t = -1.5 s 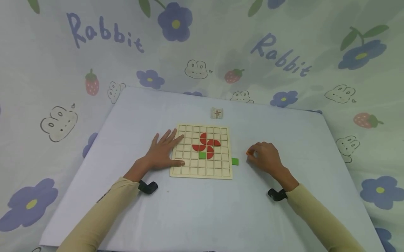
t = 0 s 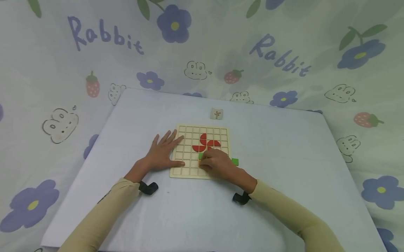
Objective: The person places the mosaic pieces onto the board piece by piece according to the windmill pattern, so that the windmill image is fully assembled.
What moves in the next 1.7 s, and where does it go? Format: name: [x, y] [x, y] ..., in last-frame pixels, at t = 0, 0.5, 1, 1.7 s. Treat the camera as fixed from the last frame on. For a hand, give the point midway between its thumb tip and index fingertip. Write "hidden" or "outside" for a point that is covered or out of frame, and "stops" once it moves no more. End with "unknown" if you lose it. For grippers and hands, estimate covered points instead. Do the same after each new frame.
green square mosaic tile: [235, 162] [235, 162] [235, 162] [204, 170]
right hand: [197, 168] [219, 166] [233, 166] [202, 172]

